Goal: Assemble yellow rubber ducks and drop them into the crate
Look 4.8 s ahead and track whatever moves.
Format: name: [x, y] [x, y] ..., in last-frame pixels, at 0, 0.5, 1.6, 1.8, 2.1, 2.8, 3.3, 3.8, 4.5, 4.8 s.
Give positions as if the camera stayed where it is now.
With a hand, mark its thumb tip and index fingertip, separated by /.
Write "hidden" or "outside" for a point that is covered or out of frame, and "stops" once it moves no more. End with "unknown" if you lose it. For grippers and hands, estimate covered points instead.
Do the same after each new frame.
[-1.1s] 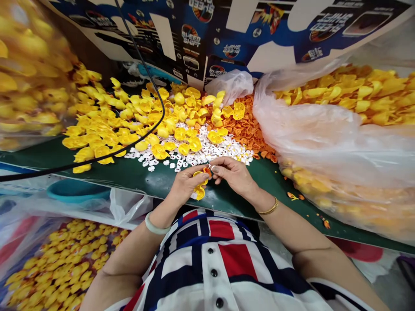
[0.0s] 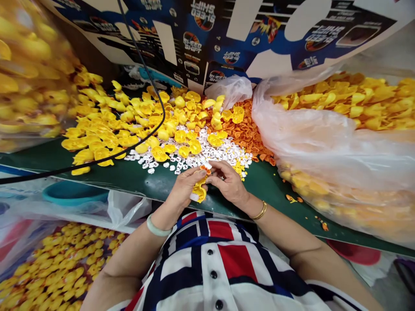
yellow duck half shell with white insert: [199, 188] [198, 184] [200, 207] [198, 192] [205, 176] [203, 177] [199, 173] [181, 174] [179, 175] [186, 178]
plain yellow duck half shell: [217, 138] [217, 138] [217, 138] [217, 138] [217, 138] [217, 138] [217, 138] [217, 138] [222, 186] [226, 189]
left hand: [207, 171]/[207, 171] [202, 165]/[203, 168] [206, 189]/[215, 183] [201, 181]/[206, 170] [207, 162]/[212, 158] [199, 161]/[204, 162] [195, 158]/[200, 155] [173, 160]/[181, 157] [171, 160]/[181, 160] [174, 159]/[189, 164]
right hand: [207, 178]/[207, 164] [210, 182]/[207, 175] [215, 203]/[208, 187] [227, 189]/[224, 183] [234, 177]/[234, 177] [212, 192]/[208, 189] [247, 161]/[244, 161] [231, 151]/[227, 148] [222, 193]/[219, 181] [227, 202]/[219, 188]

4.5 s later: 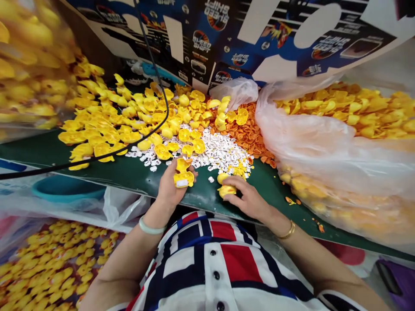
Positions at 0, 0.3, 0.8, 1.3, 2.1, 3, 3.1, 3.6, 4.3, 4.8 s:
yellow duck half shell with white insert: [184, 174] [191, 177] [190, 184] [192, 186] [203, 186] [193, 182] [190, 181] [190, 188] hidden hidden
plain yellow duck half shell: [226, 186] [229, 190] [196, 180] [196, 183] [205, 182] [195, 183] [191, 180] [192, 188] hidden hidden
left hand: [177, 158]/[185, 158] [179, 157]/[193, 162] [179, 161]/[200, 166] [186, 162]/[205, 172] [208, 193]/[206, 168] [187, 170]/[184, 160] [179, 162]/[183, 161] [182, 169]/[185, 173] [132, 135]/[136, 135] [148, 116]/[145, 112]
right hand: [226, 193]/[223, 181] [229, 202]/[222, 188] [202, 191]/[192, 184] [201, 195]/[191, 183] [207, 192]/[206, 173] [190, 197]/[198, 179] [187, 198]/[194, 174] [182, 205]/[186, 181] [181, 213]/[178, 204] [184, 203]/[179, 201]

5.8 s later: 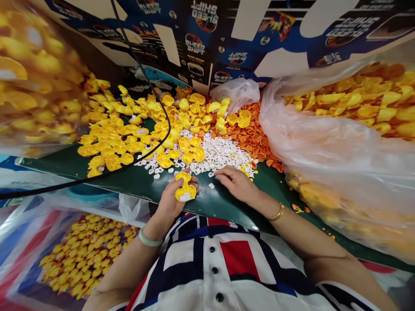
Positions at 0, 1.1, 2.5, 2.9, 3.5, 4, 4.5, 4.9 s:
yellow duck half shell with white insert: [185, 187] [204, 184] [216, 183] [215, 185] [210, 185] [209, 184] [207, 186] [205, 184]
left hand: [186, 178]/[190, 170] [210, 171]/[212, 169] [229, 182]/[228, 177] [227, 184]/[227, 181] [222, 178]/[220, 170] [219, 181]/[220, 174] [215, 175]/[215, 170] [206, 166]/[209, 168]
right hand: [215, 178]/[211, 179] [246, 161]/[243, 157] [232, 181]/[228, 179] [228, 184]/[223, 180] [230, 170]/[225, 167] [222, 176]/[218, 174] [218, 175]/[216, 167] [219, 181]/[217, 171]

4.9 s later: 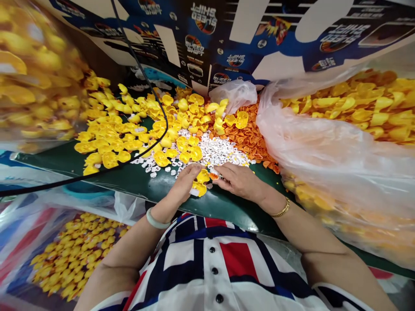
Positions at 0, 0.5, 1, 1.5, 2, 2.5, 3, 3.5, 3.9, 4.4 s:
yellow duck half shell with white insert: [200, 183] [202, 184] [201, 203] [207, 180] [214, 177] [201, 179] [167, 189] [163, 182] [166, 183] [171, 185]
plain yellow duck half shell: [191, 155] [191, 155] [191, 155] [191, 155] [191, 155] [191, 155] [188, 151] [195, 190] [193, 180] [175, 182]
left hand: [202, 165]/[205, 168] [202, 168]/[210, 170] [208, 188]/[215, 184] [209, 166]/[214, 164] [213, 160]/[217, 161] [195, 163]/[201, 165] [157, 174]/[167, 171] [150, 166]/[165, 164] [152, 164]/[169, 164] [159, 165]/[181, 166]
right hand: [214, 181]/[213, 171] [210, 184]/[209, 172] [212, 201]/[208, 186] [239, 191]/[239, 190] [223, 194]/[217, 194] [215, 196]/[205, 190] [195, 160]/[196, 161] [200, 195]/[199, 184] [190, 199]/[184, 180] [178, 194]/[169, 185]

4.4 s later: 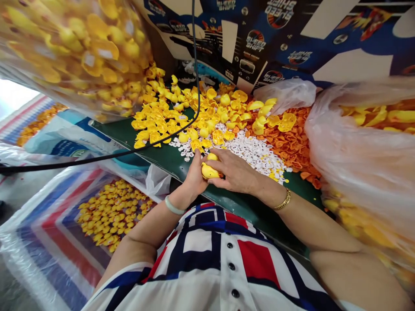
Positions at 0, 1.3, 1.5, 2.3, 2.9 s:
yellow duck half shell with white insert: [205, 169] [217, 176] [217, 177] [230, 158] [234, 161]
orange duck beak: hidden [223, 166] [225, 167] [227, 146] hidden
plain yellow duck half shell: [210, 168] [217, 170] [217, 170] [232, 160] [235, 162]
right hand: [212, 178]/[206, 168] [218, 175]/[215, 164] [217, 171]/[214, 164] [224, 171]/[233, 152] [225, 171]/[236, 157]

